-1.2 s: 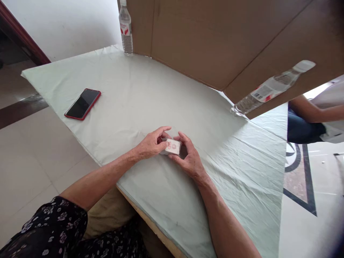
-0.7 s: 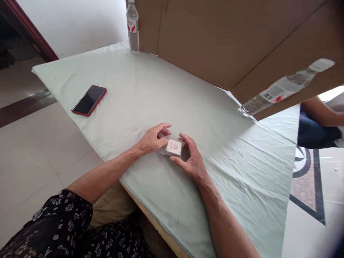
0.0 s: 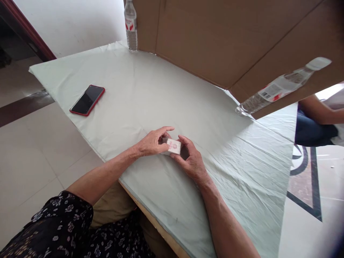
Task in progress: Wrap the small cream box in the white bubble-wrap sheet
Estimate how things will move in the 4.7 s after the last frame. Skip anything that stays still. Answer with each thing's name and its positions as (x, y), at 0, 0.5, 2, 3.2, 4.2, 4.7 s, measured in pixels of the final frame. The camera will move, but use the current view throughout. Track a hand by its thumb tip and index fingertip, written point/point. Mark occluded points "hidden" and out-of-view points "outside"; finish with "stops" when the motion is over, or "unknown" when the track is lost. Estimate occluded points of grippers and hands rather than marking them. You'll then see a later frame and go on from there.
white bubble-wrap sheet: (173, 148) (172, 149) (172, 148) (179, 145) (184, 140) (182, 140)
left hand: (166, 146)/(174, 129) (173, 143)/(174, 130) (166, 154)/(182, 129) (177, 149)/(178, 136) (160, 137)/(160, 138) (170, 142)/(175, 126)
right hand: (172, 154)/(177, 135) (171, 153)/(177, 136) (179, 147)/(175, 148) (209, 114)/(206, 114) (201, 134)/(202, 133) (198, 135)/(194, 133)

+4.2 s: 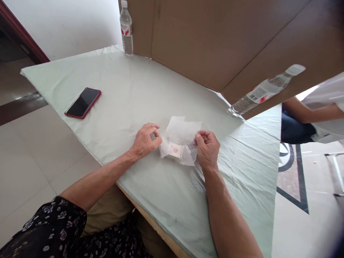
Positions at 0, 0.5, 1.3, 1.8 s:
small cream box: (175, 150) (175, 150) (174, 150) (218, 153)
white bubble-wrap sheet: (181, 141) (179, 141) (172, 149) (173, 150)
left hand: (158, 139)/(157, 140) (168, 144)/(172, 127) (163, 163)/(171, 140) (161, 163)/(170, 137)
right hand: (197, 135)/(197, 134) (194, 136)/(190, 134) (175, 158)/(178, 143) (218, 158)/(229, 147)

